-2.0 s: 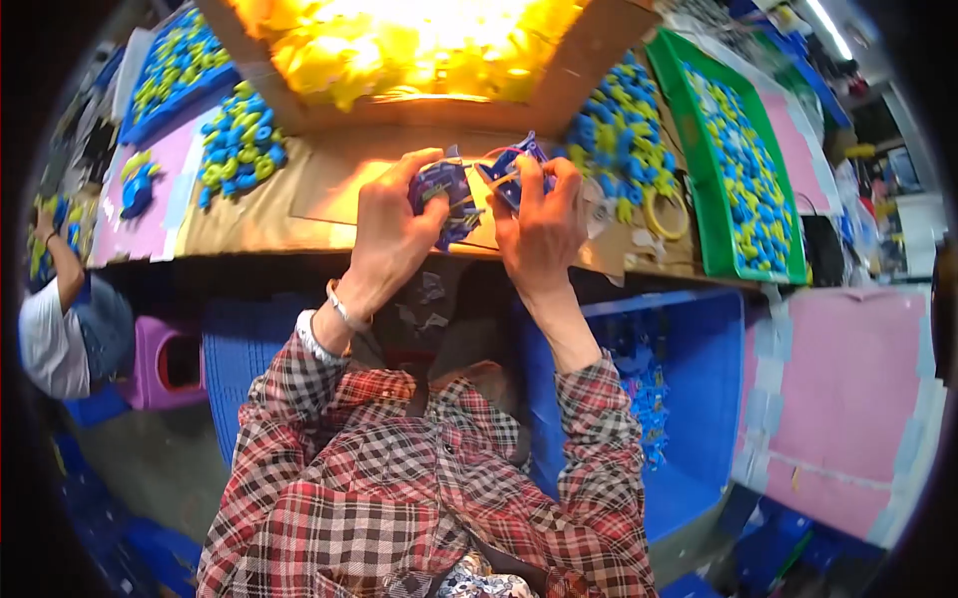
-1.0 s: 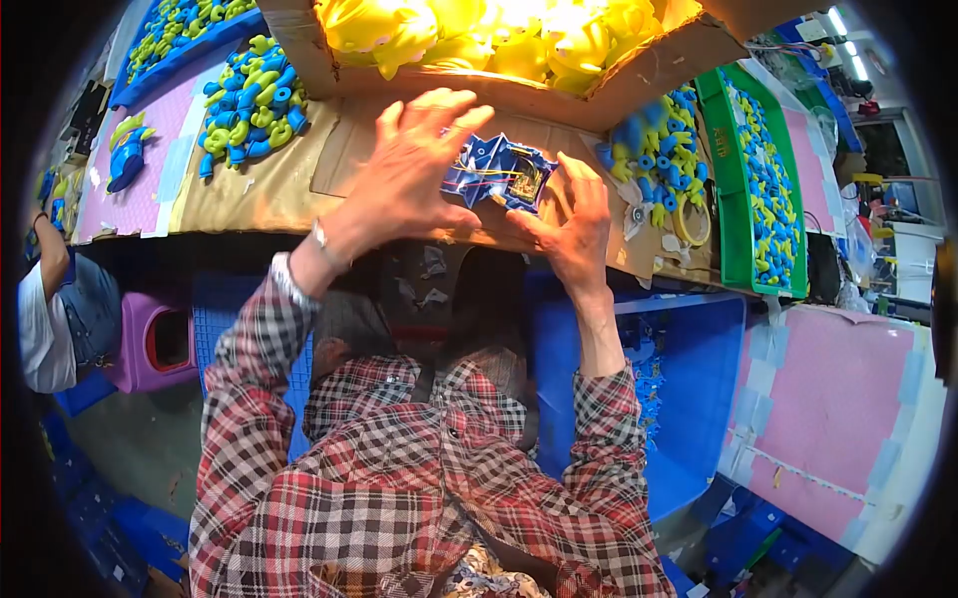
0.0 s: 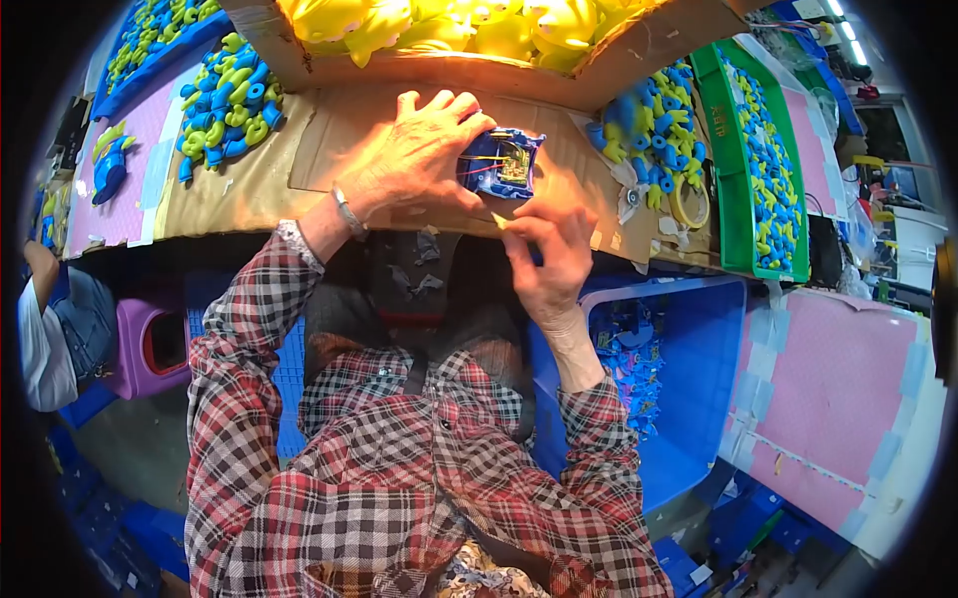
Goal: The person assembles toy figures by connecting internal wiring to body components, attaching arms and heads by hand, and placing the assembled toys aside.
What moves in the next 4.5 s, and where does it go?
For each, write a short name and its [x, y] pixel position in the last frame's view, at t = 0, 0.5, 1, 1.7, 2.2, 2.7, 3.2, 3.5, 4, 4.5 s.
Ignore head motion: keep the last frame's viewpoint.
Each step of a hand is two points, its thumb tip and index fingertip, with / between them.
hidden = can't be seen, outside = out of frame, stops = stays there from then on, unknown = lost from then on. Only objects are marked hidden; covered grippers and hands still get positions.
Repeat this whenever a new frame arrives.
blue wired toy body shell: [482, 163] [496, 161] [497, 162] [489, 163] [489, 168] [487, 171] [493, 171] [493, 165] [465, 169] [440, 164]
blue toy arm with green hand: hidden hidden hidden hidden hidden hidden hidden hidden [611, 131] [439, 80]
small piece of masking tape: [501, 221] [507, 164] [515, 167] hidden hidden hidden hidden hidden hidden hidden
left hand: [473, 208]/[488, 126] [468, 168]/[498, 148] [487, 165]/[484, 158] [481, 162]/[473, 158] [490, 156]/[491, 146] [484, 162]/[485, 152] [481, 165]/[482, 162] [475, 161]/[483, 148] [432, 157]/[450, 145] [280, 130]/[254, 119]
right hand: [508, 230]/[516, 225] [511, 178]/[522, 174] [526, 159]/[532, 162] [494, 151]/[514, 145] [499, 155]/[526, 156] [504, 152]/[520, 151] [501, 189]/[503, 180] [538, 182]/[534, 170] [597, 145]/[601, 126] [453, 79]/[439, 68]

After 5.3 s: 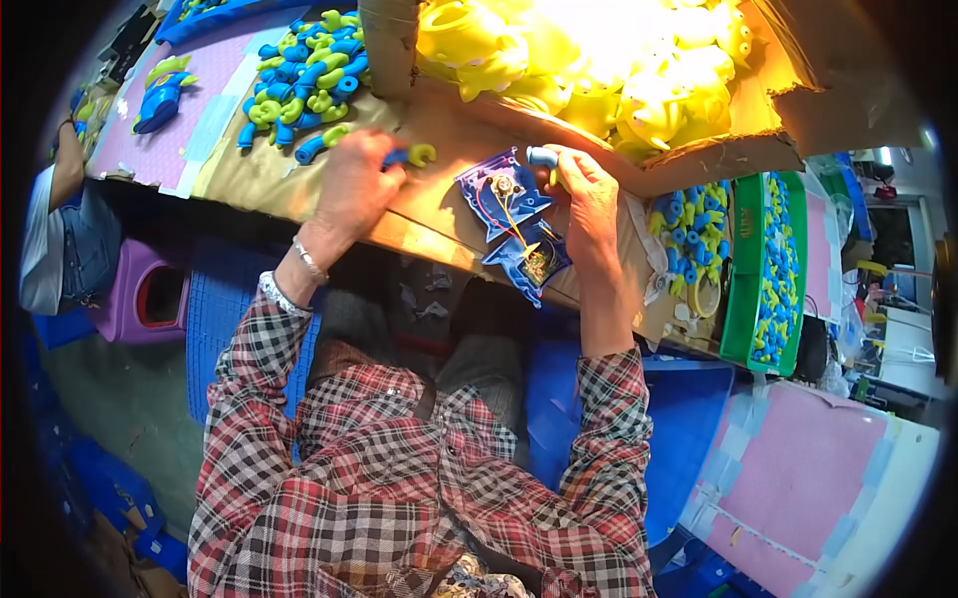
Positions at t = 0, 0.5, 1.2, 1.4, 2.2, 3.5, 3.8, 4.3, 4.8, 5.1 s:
blue toy arm with green hand: [409, 155] [426, 166] [451, 181] [451, 207] [452, 207] [454, 210] stops
small piece of masking tape: hidden hidden hidden [526, 251] [517, 256] [504, 263] stops
left hand: [398, 165]/[402, 148] [420, 162]/[410, 154] [437, 193]/[437, 178] [450, 190]/[456, 185] [451, 188]/[454, 182] [477, 180]/[469, 181] stops
right hand: [560, 154]/[545, 146] [534, 161]/[531, 150] [539, 167]/[537, 157] [537, 171]/[536, 161] [536, 178]/[535, 167] [545, 165]/[533, 171] [546, 157]/[541, 173] [539, 150]/[543, 172] [603, 2]/outside [623, 13]/[629, 4]

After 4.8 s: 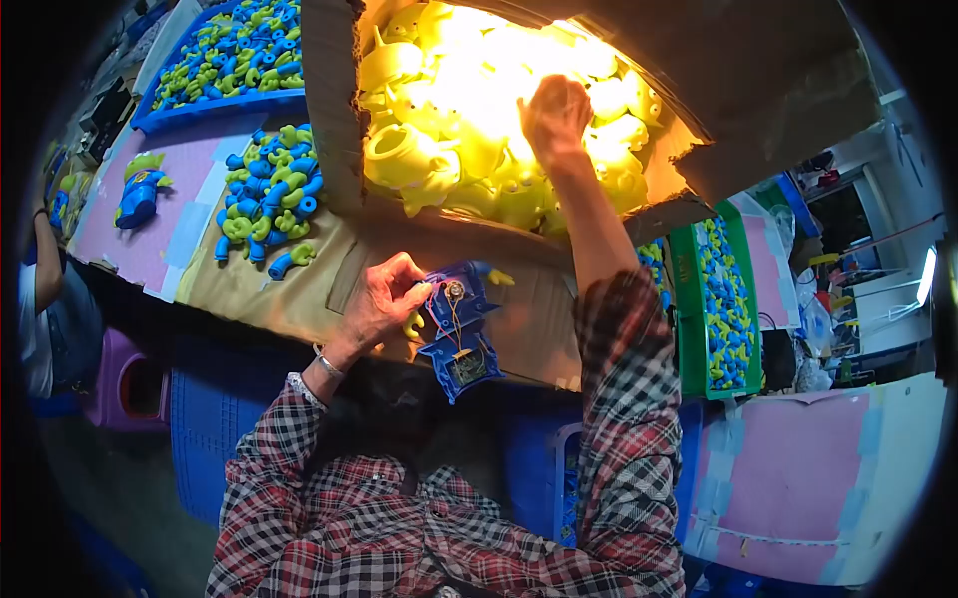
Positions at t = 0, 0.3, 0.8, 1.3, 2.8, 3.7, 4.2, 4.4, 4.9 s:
blue wired toy body shell: [461, 326] [459, 325] [452, 330] [452, 314] [458, 309] [487, 309] [492, 299] stops
blue toy arm with green hand: [493, 275] [491, 273] [483, 278] [486, 277] [462, 261] [459, 255] [466, 255] [468, 254] hidden
blue toy arm with green hand: [415, 318] [415, 320] [409, 314] [414, 311] [428, 342] [436, 351] stops
yellow-green alien toy head: hidden hidden [492, 212] [362, 253] [416, 273] [401, 275] stops
left hand: [430, 286]/[420, 288] [429, 288]/[423, 288] [407, 260]/[394, 220] [387, 251]/[365, 215] [434, 272]/[425, 245] [457, 317]/[455, 313] [458, 314]/[462, 304] [458, 308]/[460, 300] [456, 315]/[456, 304]
right hand: [521, 101]/[536, 92] [541, 104]/[546, 93] [489, 253]/[509, 239] [421, 343]/[485, 293] [451, 356]/[469, 268] [498, 346]/[529, 276] [474, 334]/[522, 260] stops

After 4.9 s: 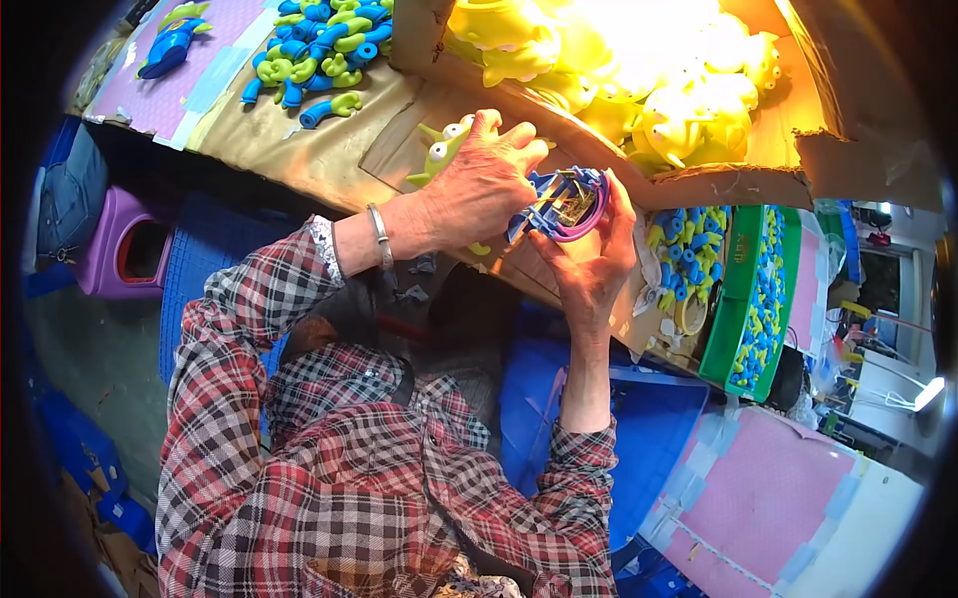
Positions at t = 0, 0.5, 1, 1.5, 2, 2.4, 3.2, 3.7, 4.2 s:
blue wired toy body shell: [560, 205] [540, 190] [505, 187] [503, 185] [502, 204] [491, 208] [530, 294] [430, 408] [429, 442]
blue toy arm with green hand: hidden hidden hidden hidden hidden hidden [571, 245] [441, 412] [441, 456]
blue toy arm with green hand: [479, 247] [479, 251] [472, 228] [474, 230] [473, 237] [483, 237] [486, 322] hidden hidden
yellow-green alien toy head: [452, 151] [448, 148] [462, 151] [466, 148] [477, 147] [479, 153] [479, 251] [454, 359] [460, 403]
left hand: [512, 210]/[515, 197] [517, 195]/[528, 143] [449, 180]/[476, 110] [462, 166]/[472, 107] [502, 167]/[482, 121] [501, 174]/[489, 128] [499, 302]/[496, 212] [461, 343]/[467, 356] [480, 380]/[478, 379]
right hand: [531, 230]/[608, 175] [514, 228]/[570, 149] [488, 215]/[517, 137] [485, 216]/[517, 140] [484, 222]/[512, 148] [527, 116]/[511, 121] [544, 280]/[556, 258] [503, 384]/[498, 364] [508, 370]/[491, 326]

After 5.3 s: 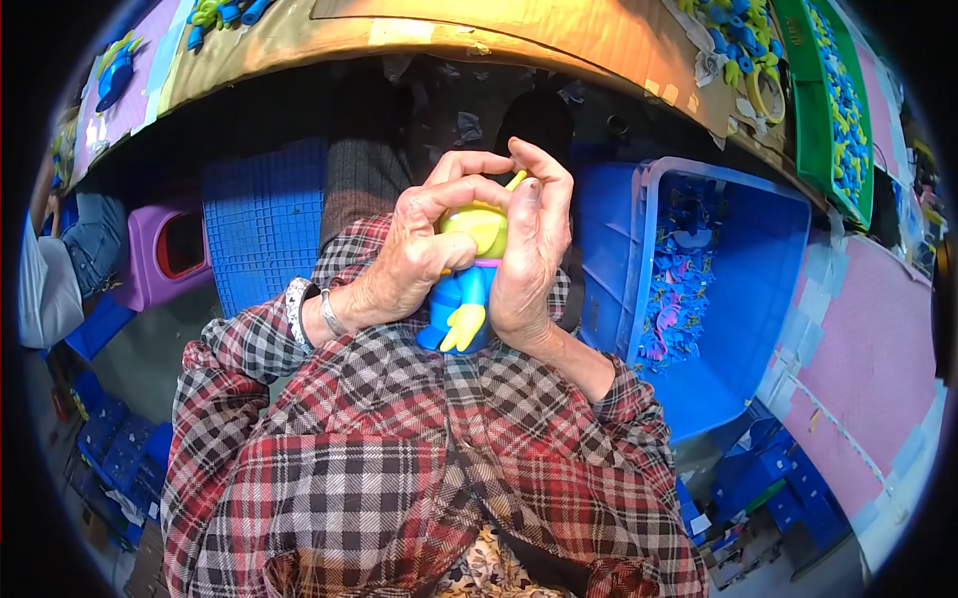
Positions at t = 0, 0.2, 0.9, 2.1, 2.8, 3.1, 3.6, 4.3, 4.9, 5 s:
blue toy arm with green hand: [467, 314] [480, 310] [497, 306] hidden [158, 20] [159, 23] [159, 23] hidden hidden hidden
yellow-green alien toy head: [477, 229] [487, 222] [498, 219] hidden hidden hidden hidden hidden hidden hidden
left hand: [464, 263]/[516, 208] [474, 247]/[521, 201] [505, 161]/[511, 159] unknown
right hand: [528, 181]/[518, 151] [543, 166]/[517, 141] [525, 157]/[513, 126] [327, 61]/outside [342, 97]/[338, 45] [366, 94]/[365, 48] [382, 83]/[373, 47] [705, 222]/[710, 216] [655, 321]/[653, 323] [650, 323]/[646, 329]

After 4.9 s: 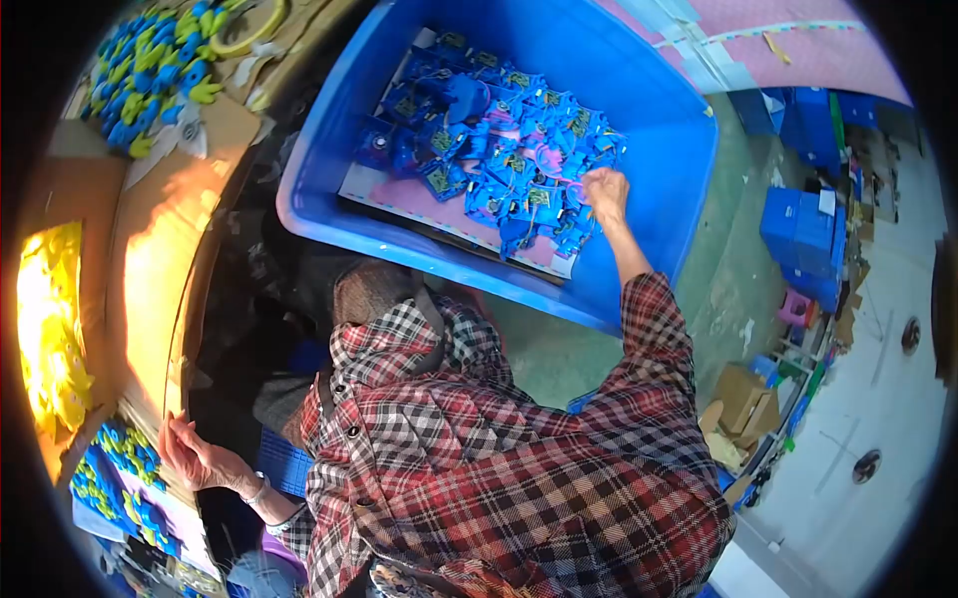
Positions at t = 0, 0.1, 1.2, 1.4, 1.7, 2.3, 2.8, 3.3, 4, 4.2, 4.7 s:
blue wired toy body shell: [587, 194] [580, 200] [647, 153] [546, 118] [244, 257] [126, 309] [127, 284] [133, 317] [140, 314] [140, 316] [131, 341]
left hand: [173, 424]/[166, 414] [172, 408]/[167, 398] [267, 285]/[266, 268] [345, 284]/[294, 212] [177, 298]/[239, 231] [80, 344]/[87, 305] [105, 308]/[88, 298] [118, 353]/[111, 328] [163, 317]/[119, 300] [163, 321]/[119, 301] [154, 336]/[104, 319]
right hand: [580, 172]/[583, 174] [574, 184]/[580, 188] [702, 155]/[682, 141] [652, 99]/[607, 72] [250, 174]/[215, 161] [87, 320]/[102, 279] [185, 266]/[142, 207] [175, 279]/[109, 265] [161, 313]/[148, 324] [171, 317]/[159, 330] [167, 318]/[156, 323]

